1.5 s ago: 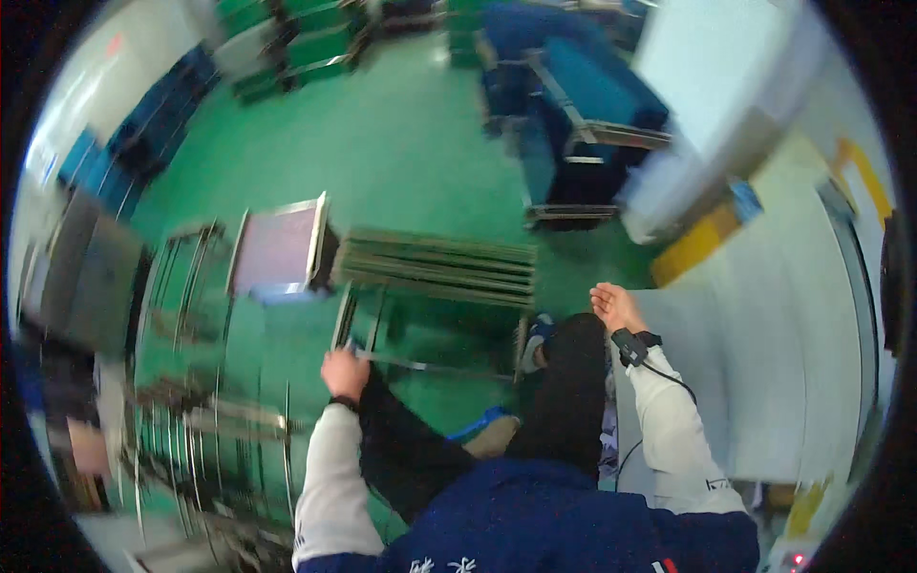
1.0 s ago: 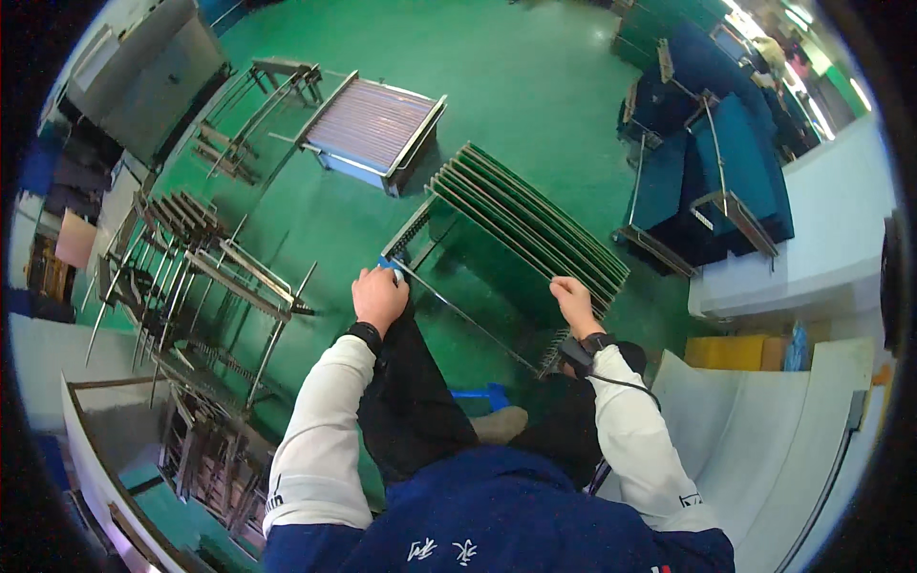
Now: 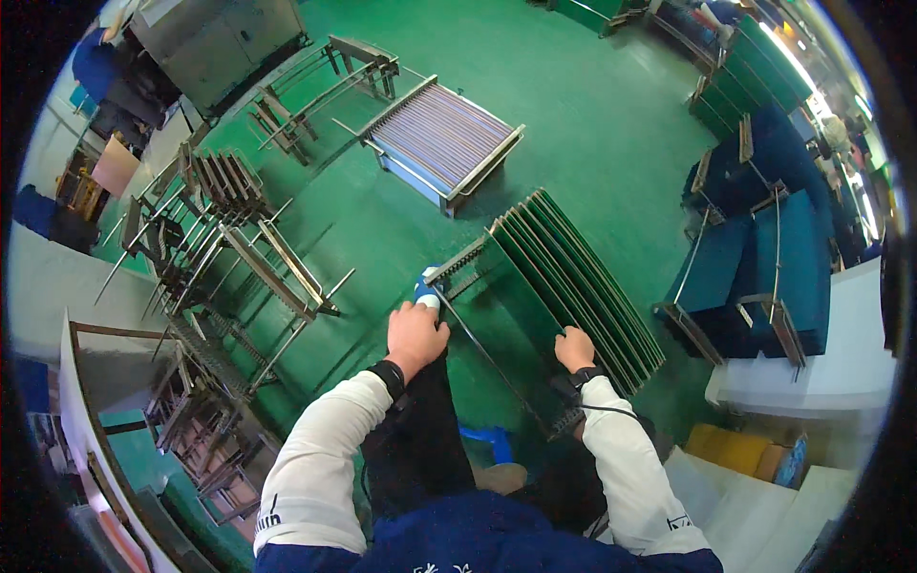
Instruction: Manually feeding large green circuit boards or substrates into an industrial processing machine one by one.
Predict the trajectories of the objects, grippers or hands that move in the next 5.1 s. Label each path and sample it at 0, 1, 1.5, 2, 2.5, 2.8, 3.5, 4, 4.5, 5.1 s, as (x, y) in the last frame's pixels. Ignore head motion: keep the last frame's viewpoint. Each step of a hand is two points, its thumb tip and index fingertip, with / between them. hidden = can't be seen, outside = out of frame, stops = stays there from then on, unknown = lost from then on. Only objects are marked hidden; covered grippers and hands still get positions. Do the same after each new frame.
large green circuit board: (533, 309) (538, 312) (577, 296) (696, 328) (749, 389) hidden hidden hidden hidden hidden
left hand: (441, 325)/(431, 326) (444, 324)/(434, 324) (449, 322)/(438, 320) (452, 325)/(444, 320) (451, 312)/(442, 307) (474, 315)/(457, 300) (465, 307)/(455, 293) stops
right hand: (558, 336)/(564, 339) (552, 332)/(560, 331) (630, 328)/(643, 329) (742, 373)/(743, 359) (765, 439)/(765, 424) unknown

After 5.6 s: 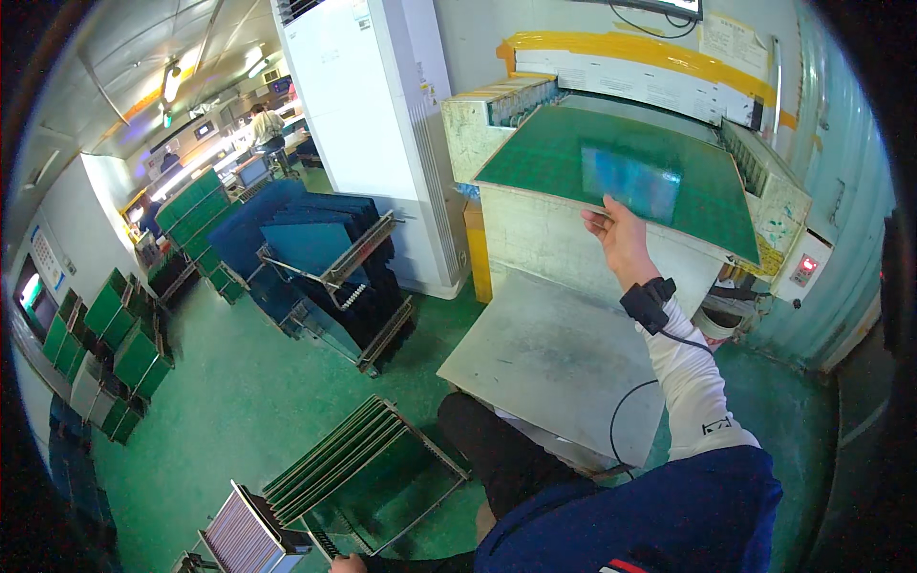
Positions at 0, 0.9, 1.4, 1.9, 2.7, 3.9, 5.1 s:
large green circuit board: (620, 169) (619, 169) (620, 167) (623, 168) (619, 168) (616, 166) (592, 167)
right hand: (609, 196)/(605, 201) (607, 198)/(603, 204) (607, 200)/(603, 205) (606, 200)/(602, 207) (602, 202)/(600, 209) (597, 206)/(595, 211) (593, 205)/(590, 208)

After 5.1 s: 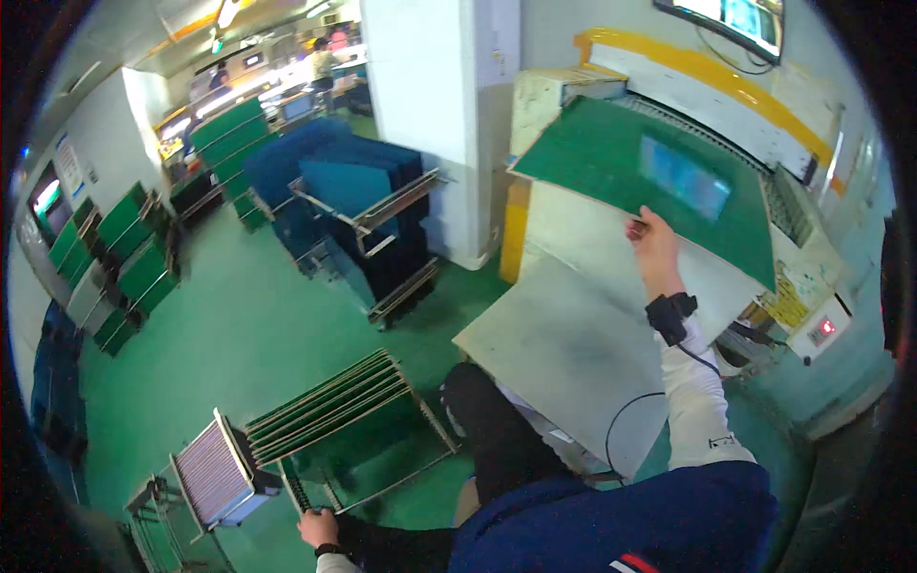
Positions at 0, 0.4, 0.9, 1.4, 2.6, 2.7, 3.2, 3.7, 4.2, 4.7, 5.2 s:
large green circuit board: (652, 172) (666, 160) (678, 142) (680, 140) hidden hidden hidden hidden hidden hidden hidden
left hand: (322, 514)/(317, 517) (321, 509)/(313, 515) (320, 507)/(311, 520) (324, 511)/(310, 522) (322, 527)/(320, 533) stops
right hand: (645, 209)/(641, 212) (662, 178)/(660, 181) (681, 152)/(674, 155) (681, 154)/(686, 153) (427, 342)/(422, 335) (391, 399)/(384, 389) (364, 432)/(348, 417) (362, 435)/(354, 425) (363, 429)/(366, 426) (353, 425)/(348, 420) (365, 444)/(345, 436)

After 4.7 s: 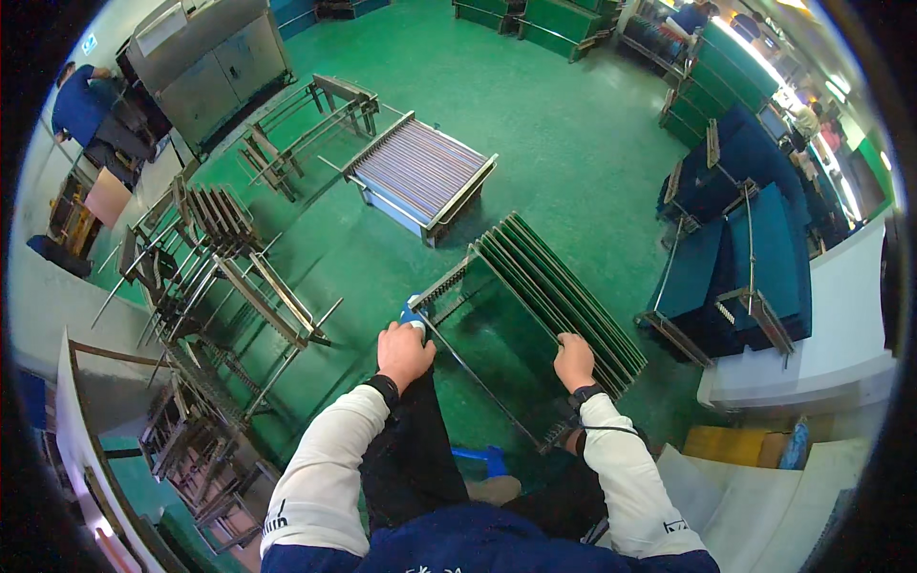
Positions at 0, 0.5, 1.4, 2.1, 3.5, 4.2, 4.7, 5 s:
large green circuit board: (523, 318) (519, 324) (524, 320) (694, 301) hidden hidden hidden hidden
left hand: (429, 344)/(416, 343) (429, 345)/(417, 345) (435, 343)/(423, 342) (435, 341)/(421, 335) (458, 334)/(445, 320) (453, 328)/(437, 314) stops
right hand: (559, 348)/(562, 339) (542, 367)/(547, 344) (558, 353)/(565, 353) (725, 398)/(723, 386) unknown

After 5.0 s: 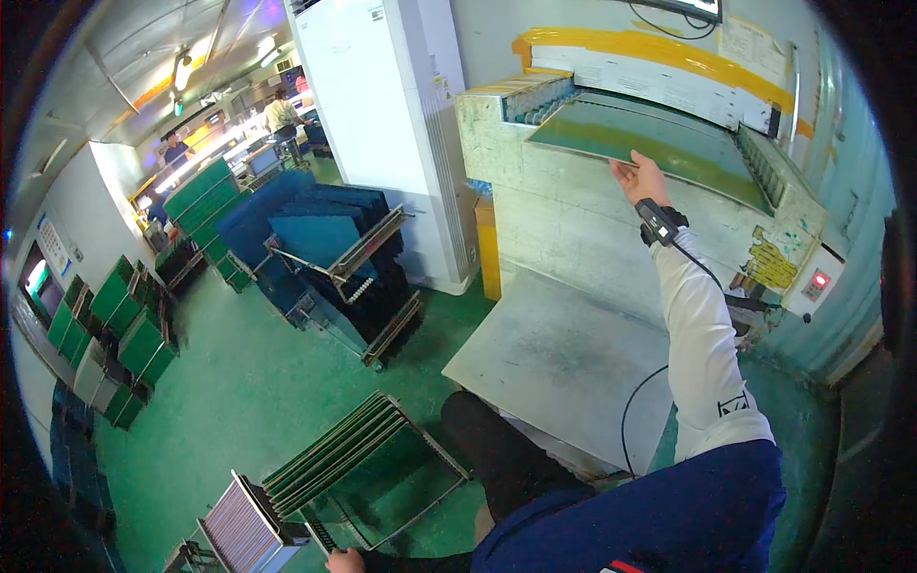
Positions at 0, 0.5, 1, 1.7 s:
right hand: (632, 151)/(626, 153) (633, 149)/(629, 152) (635, 149)/(627, 153) (495, 273)/(491, 282)

